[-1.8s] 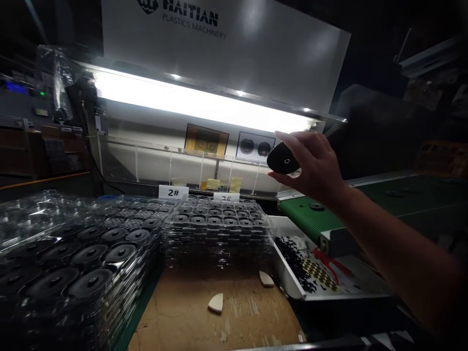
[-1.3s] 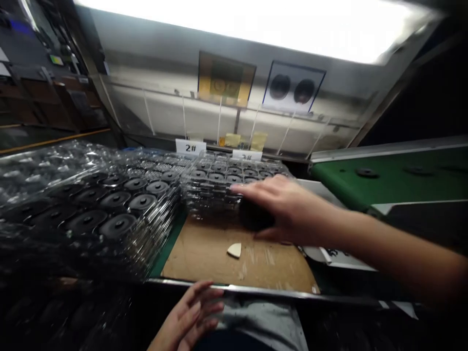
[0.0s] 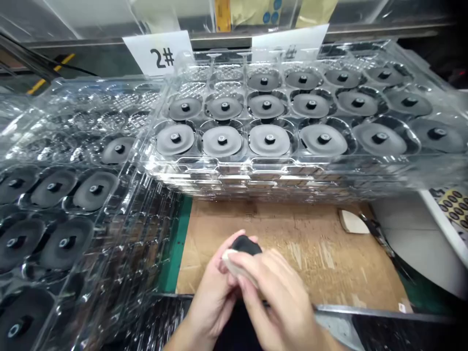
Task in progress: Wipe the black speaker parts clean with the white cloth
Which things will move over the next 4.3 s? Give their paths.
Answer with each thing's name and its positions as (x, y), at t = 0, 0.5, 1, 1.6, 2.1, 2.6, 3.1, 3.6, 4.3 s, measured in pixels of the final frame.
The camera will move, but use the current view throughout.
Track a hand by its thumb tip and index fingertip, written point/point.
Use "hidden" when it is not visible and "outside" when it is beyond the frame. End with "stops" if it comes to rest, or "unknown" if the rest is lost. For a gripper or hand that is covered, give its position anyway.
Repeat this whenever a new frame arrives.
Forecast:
black speaker part: (246, 250) (244, 287) (244, 331) (236, 327) (245, 338) (235, 297) (232, 285) (246, 302) (264, 330)
white triangular wiping pad: (235, 264) (259, 274) (266, 257) (276, 283) (276, 283) (276, 283) (270, 253) (269, 307) outside
left hand: (238, 265)/(237, 233) (236, 297)/(243, 249) (234, 340)/(252, 285) (206, 330)/(238, 285) (215, 346)/(246, 296) (214, 310)/(229, 266) (217, 296)/(222, 255) (235, 325)/(236, 263) outside/(262, 285)
right hand: (253, 271)/(237, 250) (270, 306)/(249, 287) (270, 288)/(248, 280) unknown

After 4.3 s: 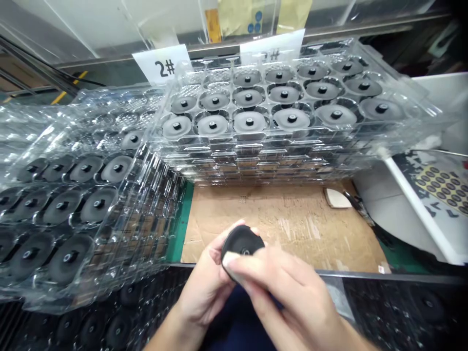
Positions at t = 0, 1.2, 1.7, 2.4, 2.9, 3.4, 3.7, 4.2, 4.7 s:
black speaker part: (243, 251) (246, 246) (241, 237) (258, 326) (264, 267) (265, 271) (266, 274) (267, 278) (248, 247)
white triangular wiping pad: (233, 262) (277, 242) (228, 257) (242, 279) (275, 245) (264, 281) (274, 285) (283, 249) (255, 272)
left hand: (249, 264)/(244, 227) (231, 250)/(241, 224) (246, 261)/(244, 230) (271, 271)/(280, 263) (262, 267)/(273, 243) unknown
right hand: (260, 283)/(238, 267) (276, 243)/(268, 235) (249, 258)/(230, 250) (260, 277)/(242, 283) (281, 246)/(272, 240) (271, 304)/(262, 303) (277, 301)/(265, 312) (292, 247)/(278, 240) (254, 268)/(235, 260)

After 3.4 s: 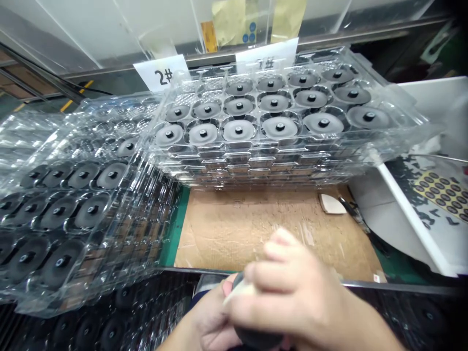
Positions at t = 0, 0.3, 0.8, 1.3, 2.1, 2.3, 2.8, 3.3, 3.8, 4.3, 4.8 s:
black speaker part: (244, 280) (245, 282) (245, 287) (230, 255) (233, 278) (231, 272) (237, 293) (230, 285) (230, 268) (231, 275) (239, 284)
white triangular wiping pad: (240, 291) (250, 294) (271, 255) (233, 281) (259, 241) (277, 244) (222, 257) (223, 258) (223, 260) (224, 261) (231, 273)
right hand: (244, 313)/(237, 313) (251, 311)/(240, 322) (279, 253)/(266, 246) (232, 276)/(213, 268) (271, 245)/(256, 233) (279, 247)/(273, 235) (257, 273)/(233, 259) (239, 265)/(223, 263) (267, 253)/(258, 249) (233, 269)/(215, 259) (258, 285)/(232, 283)

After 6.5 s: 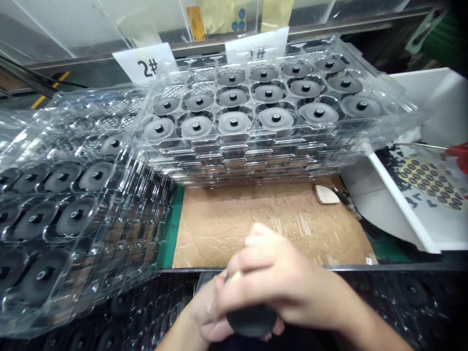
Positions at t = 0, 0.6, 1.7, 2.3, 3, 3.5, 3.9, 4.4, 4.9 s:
black speaker part: (251, 314) (246, 267) (235, 290) (235, 286) (249, 291) (257, 294) (271, 281) (281, 251) (313, 261)
white triangular wiping pad: (234, 278) (273, 237) (223, 264) (261, 260) (271, 258) (256, 278) (293, 258) (280, 223) (314, 245)
left hand: (245, 269)/(252, 278) (238, 267)/(253, 245) (243, 272)/(252, 259) (237, 277)/(252, 260) (255, 293)/(265, 265) (267, 288)/(278, 278) (255, 280)/(280, 248) (295, 250)/(283, 228) (319, 258)/(307, 228)
right hand: (242, 300)/(222, 311) (272, 240)/(262, 227) (233, 283)/(219, 289) (258, 263)/(250, 260) (283, 273)/(266, 255) (280, 286)/(259, 291) (296, 255)/(286, 249) (302, 239)/(283, 223) (339, 250)/(314, 253)

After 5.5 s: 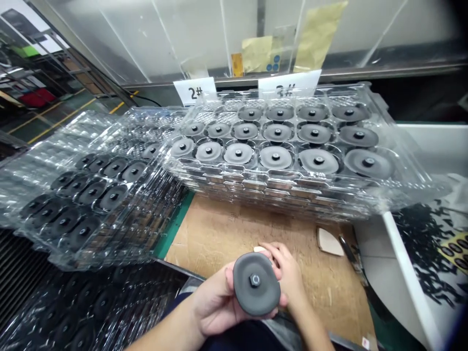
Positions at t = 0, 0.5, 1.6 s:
black speaker part: (256, 283) (251, 264) (275, 309)
left hand: (239, 276)/(270, 264) (231, 242)/(271, 248) outside/(289, 289)
right hand: (269, 254)/(261, 247) (271, 256)/(267, 244) (344, 255)/(344, 234)

